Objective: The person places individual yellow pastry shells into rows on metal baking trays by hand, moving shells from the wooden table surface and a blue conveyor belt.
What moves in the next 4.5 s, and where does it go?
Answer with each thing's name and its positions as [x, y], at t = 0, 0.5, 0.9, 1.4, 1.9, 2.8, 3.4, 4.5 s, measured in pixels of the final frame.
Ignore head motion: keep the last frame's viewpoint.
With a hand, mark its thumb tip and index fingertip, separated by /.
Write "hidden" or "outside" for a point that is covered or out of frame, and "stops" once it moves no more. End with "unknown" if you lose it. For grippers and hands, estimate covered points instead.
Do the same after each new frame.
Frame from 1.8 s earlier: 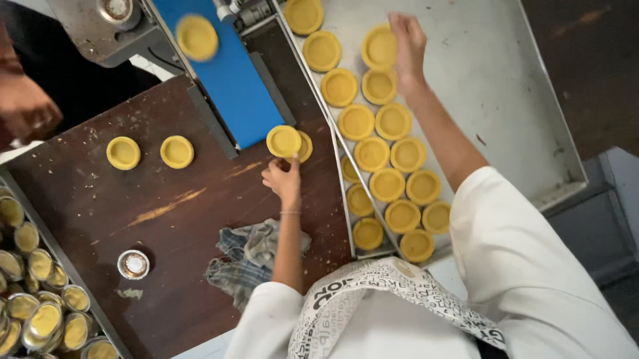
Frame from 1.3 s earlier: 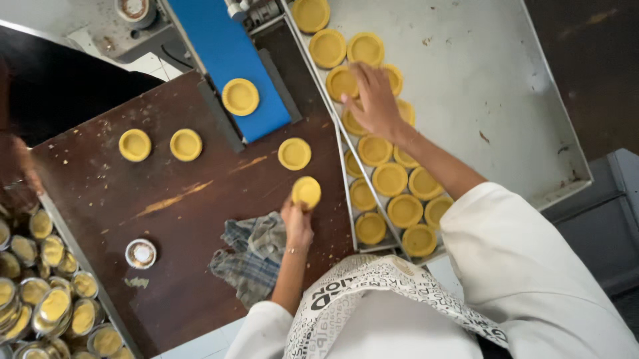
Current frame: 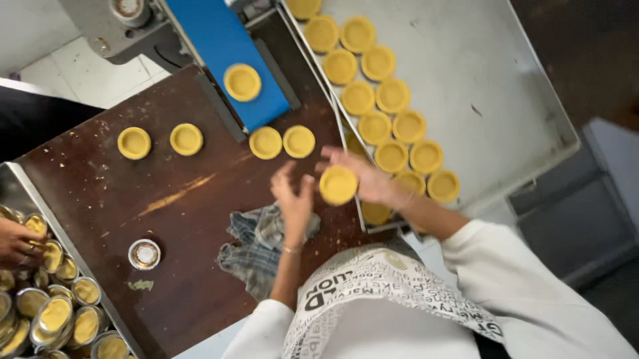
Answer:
yellow pastry shell: [338, 184] outside [346, 16] hidden hidden hidden hidden hidden
yellow pastry shell: [299, 142] [299, 142] [299, 142] [299, 142] [299, 142] [299, 142] [322, 193] [470, 143]
yellow pastry shell: [266, 143] [266, 143] [266, 143] [266, 143] [266, 143] [273, 150] [267, 192] [267, 192]
yellow pastry shell: [243, 83] [243, 83] [277, 206] [391, 273] [502, 246] [474, 181] stops
left hand: [309, 179]/[293, 163] [267, 149]/[252, 157] [281, 210]/[272, 202] [373, 237]/[364, 209] [472, 232]/[463, 208] [267, 157]/[250, 161] [321, 187]/[314, 175] [374, 201]/[365, 196]
right hand: [334, 154]/[323, 145] outside [318, 158]/[317, 137] [359, 254]/[362, 197] [467, 226]/[451, 194] [329, 150]/[326, 139] [330, 188]/[337, 169] [479, 126]/[473, 123]

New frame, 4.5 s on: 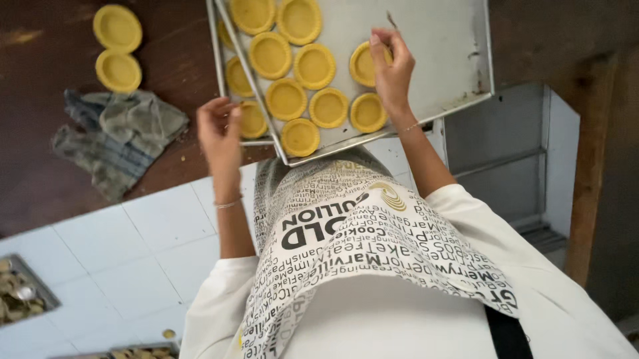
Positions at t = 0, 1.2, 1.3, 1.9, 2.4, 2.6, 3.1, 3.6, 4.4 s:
yellow pastry shell: [369, 63] [356, 74] stops
yellow pastry shell: [118, 71] [170, 147] [153, 134] [294, 117] [367, 9] [355, 16] [344, 39] [345, 33] [345, 33]
yellow pastry shell: [118, 28] [118, 28] [118, 28] [118, 28] [118, 28] [118, 28] [143, 44] [163, 120] [305, 114]
left hand: [239, 111]/[228, 102] [140, 156]/[145, 112] [117, 155]/[140, 110] [247, 120]/[233, 92] [360, 114]/[369, 91] [321, 105]/[325, 82] [136, 41]/[117, 49] [184, 126]/[178, 102] [312, 123]/[314, 94]
right hand: [379, 39]/[377, 36] [97, 158]/[101, 87] [108, 166]/[113, 100] [293, 99]/[290, 81] outside [332, 51]/[339, 19] [317, 63]/[325, 43] [130, 129]/[156, 78] [290, 117]/[306, 68]

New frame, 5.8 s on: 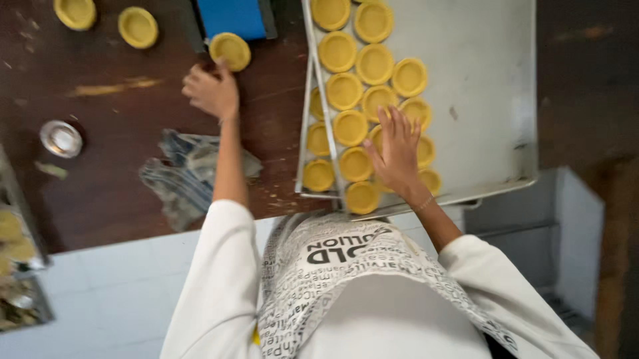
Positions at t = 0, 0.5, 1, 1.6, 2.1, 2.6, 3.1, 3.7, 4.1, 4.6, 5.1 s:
yellow pastry shell: [230, 52] [252, 121] [271, 182] [399, 165] [426, 13] [405, 30] stops
yellow pastry shell: hidden hidden [236, 44] [236, 44] [236, 44] [241, 60] [254, 175] [340, 155] [413, 59] outside outside
yellow pastry shell: hidden hidden hidden [230, 40] [230, 40] [230, 40] [230, 40] [230, 40] [230, 40] [223, 62] [255, 134]
left hand: [221, 61]/[203, 70] [249, 122]/[246, 105] [283, 184]/[294, 162] [390, 152]/[379, 128] [290, 165]/[284, 155] [245, 62]/[222, 68] [275, 177]/[277, 155] [346, 162]/[348, 138] [386, 78]/[368, 53] [219, 65]/[206, 86] [261, 136]/[254, 126]
right hand: [366, 140]/[378, 111] [247, 187]/[252, 160] [264, 180]/[288, 131] [395, 138]/[390, 127] [417, 19]/outside [359, 101]/[379, 70] [246, 175]/[269, 135] [334, 155]/[344, 125] [419, 15]/[410, 18] outside [255, 179]/[254, 139]

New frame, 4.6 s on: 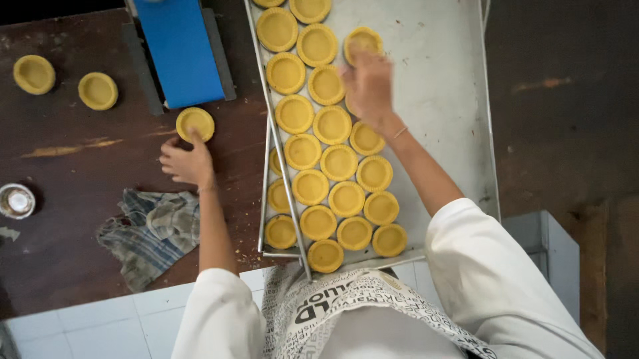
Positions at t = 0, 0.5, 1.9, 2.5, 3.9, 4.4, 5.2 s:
yellow pastry shell: [195, 125] [224, 197] [359, 6] [355, 16] [355, 16] [355, 16] hidden
yellow pastry shell: hidden [140, 79] [206, 124] [202, 227] outside outside hidden
yellow pastry shell: hidden hidden [186, 45] [186, 45] [216, 129] [226, 138] [223, 294]
left hand: [190, 128]/[179, 145] [231, 197]/[224, 187] [214, 133]/[195, 137] [241, 217]/[235, 196] [216, 136]/[201, 140] [227, 153]/[212, 151] [244, 291]/[248, 266]
right hand: [343, 67]/[350, 43] [214, 256]/[212, 217] outside [199, 233]/[218, 172] outside outside [206, 290]/[229, 240]

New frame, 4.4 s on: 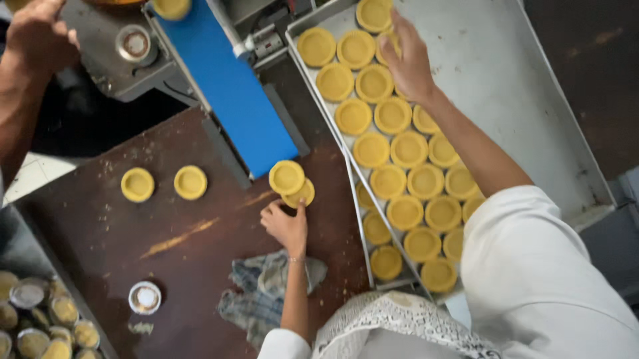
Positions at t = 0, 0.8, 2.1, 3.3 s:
yellow pastry shell: [299, 192] [360, 347] [520, 230] [529, 229]
yellow pastry shell: [287, 177] [287, 177] [295, 190] [431, 307]
left hand: [299, 205]/[285, 207] [367, 336]/[364, 310] [299, 198]/[281, 208] [447, 313]/[449, 290]
right hand: [386, 42]/[394, 11] [342, 346]/[342, 291] [483, 245]/[493, 225] [416, 314]/[423, 258]

